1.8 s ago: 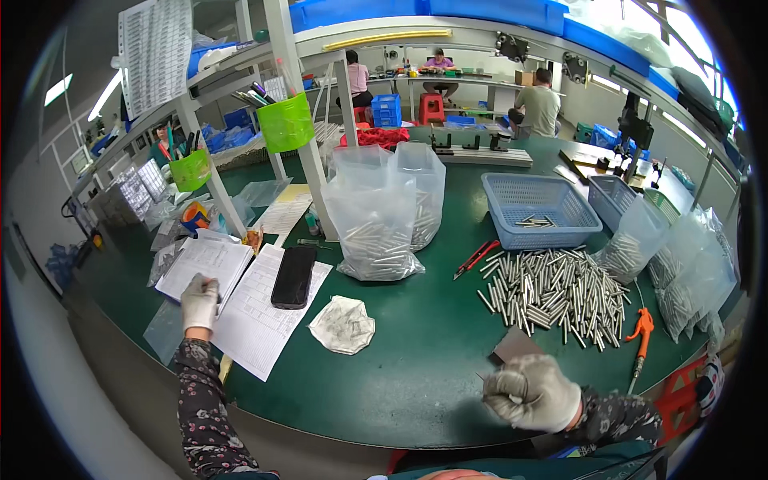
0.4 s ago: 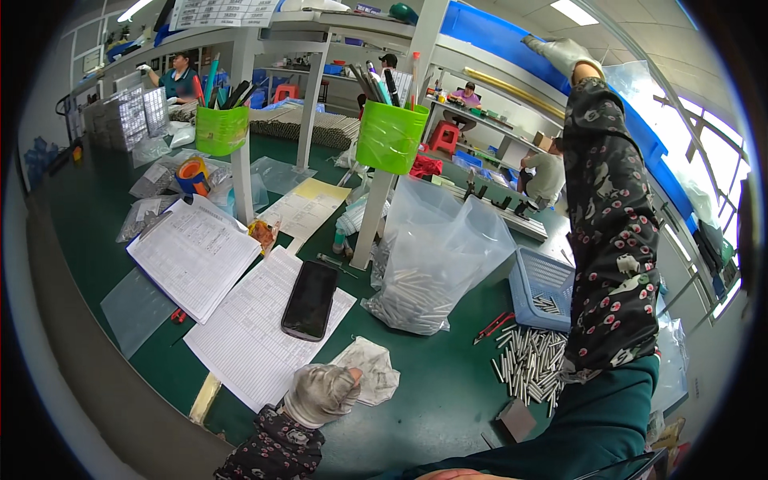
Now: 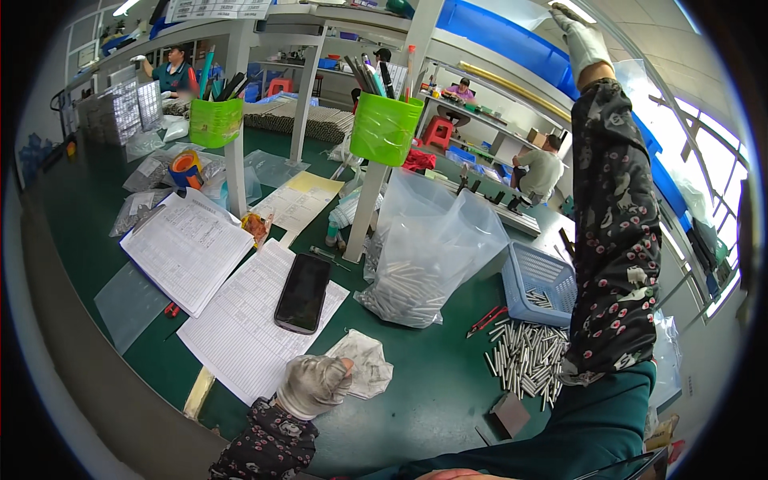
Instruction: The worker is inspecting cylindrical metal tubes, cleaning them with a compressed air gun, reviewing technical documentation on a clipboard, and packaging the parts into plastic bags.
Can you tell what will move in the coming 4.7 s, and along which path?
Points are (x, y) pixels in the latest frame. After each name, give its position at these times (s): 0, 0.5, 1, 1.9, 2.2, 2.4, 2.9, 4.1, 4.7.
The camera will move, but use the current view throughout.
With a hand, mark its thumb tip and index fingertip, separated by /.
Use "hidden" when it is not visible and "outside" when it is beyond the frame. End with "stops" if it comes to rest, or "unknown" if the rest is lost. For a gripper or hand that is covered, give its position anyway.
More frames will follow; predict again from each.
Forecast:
clear plastic bag: hidden (486, 109) (370, 290) (406, 431) (412, 437) (424, 448) (437, 429) (394, 400) (434, 421)
clear plastic bag: hidden (500, 106) (381, 284) (408, 433) (414, 440) (426, 450) (440, 429) (429, 442) (431, 447)
left hand: (345, 371)/(340, 371) (349, 375)/(332, 346) (351, 376)/(294, 334) outside outside outside/(387, 473) outside/(432, 453) (354, 440)/(348, 437) (386, 454)/(379, 453)
right hand: (553, 12)/(550, 6) (558, 178)/(561, 174) (439, 353)/(412, 310) (463, 447)/(458, 430) (460, 456)/(458, 452) (467, 472)/(471, 463) (456, 464)/(458, 455) (442, 460)/(444, 453) (451, 461)/(451, 456)

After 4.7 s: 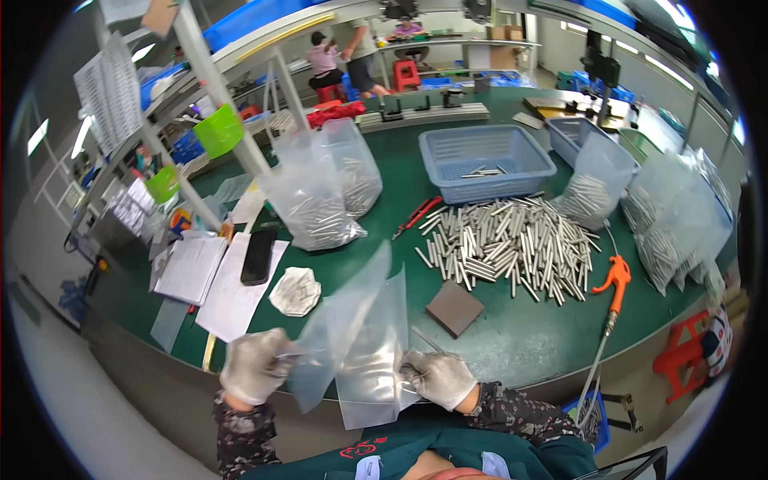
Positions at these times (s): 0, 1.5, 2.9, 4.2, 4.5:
clear plastic bag: (336, 324) (285, 343) (321, 311) (329, 308) (327, 310)
clear plastic bag: (374, 358) (375, 352) (462, 329) (426, 366) (433, 373)
left hand: (292, 358)/(278, 354) (326, 355)/(323, 349) (370, 308)/(362, 305) (381, 318)/(374, 311) (383, 328)/(376, 325)
right hand: (404, 372)/(408, 367) (417, 330)/(411, 309) (516, 332)/(505, 320) (458, 353)/(456, 348) (448, 338)/(451, 312)

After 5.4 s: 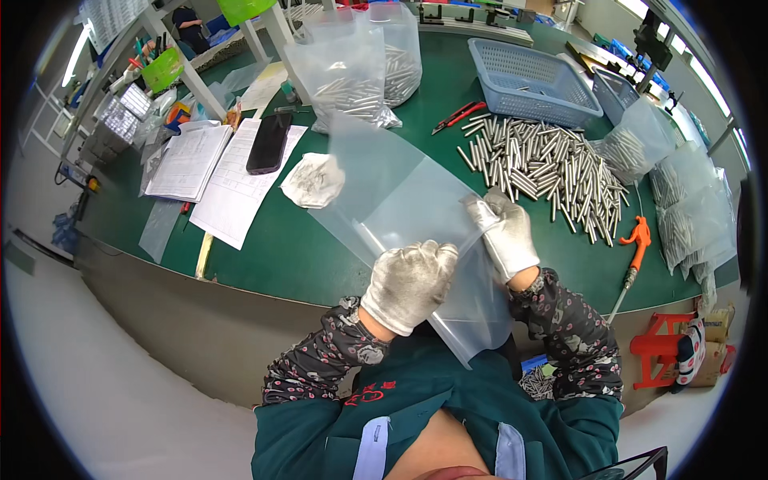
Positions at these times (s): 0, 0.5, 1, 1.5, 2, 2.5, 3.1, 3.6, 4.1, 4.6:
clear plastic bag: (378, 192) (355, 214) (370, 203) (363, 212) (353, 213) (382, 227) (374, 228) (372, 232) (374, 225) (369, 213)
clear plastic bag: (438, 252) (422, 261) (402, 259) (388, 261) (381, 262) (393, 244) (385, 246) (381, 245) (380, 234) (372, 219)
left hand: (441, 268)/(440, 263) (422, 263)/(421, 254) (423, 274)/(428, 259) (435, 299)/(443, 286) (422, 308)/(431, 290) (438, 298)/(439, 284) (441, 291)/(443, 281) (437, 295)/(441, 282) (434, 289)/(439, 273) (410, 267)/(413, 247)
right hand: (463, 209)/(470, 211) (490, 223)/(505, 197) (384, 275)/(373, 241) (378, 200)/(339, 188) (433, 297)/(416, 264) (389, 275)/(377, 239) (382, 258)/(374, 224) (387, 251)/(374, 219) (370, 257)/(378, 213) (381, 272)/(374, 238)

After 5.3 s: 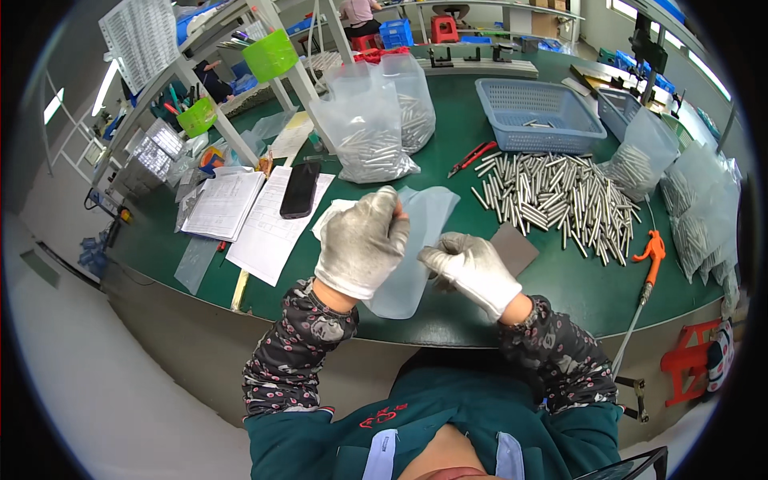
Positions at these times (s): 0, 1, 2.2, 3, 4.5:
clear plastic bag: (406, 246) (395, 234) (362, 204) (362, 198) (368, 208)
clear plastic bag: (406, 250) (396, 237) (362, 206) (363, 200) (369, 210)
left hand: (398, 215)/(389, 211) (389, 244)/(377, 241) (391, 242)/(384, 238) (393, 219)/(390, 212) (465, 297)/(477, 278)
right hand: (427, 254)/(433, 258) (424, 281)/(418, 266) (354, 210)/(344, 195) (367, 210)/(365, 207) (515, 261)/(525, 231)

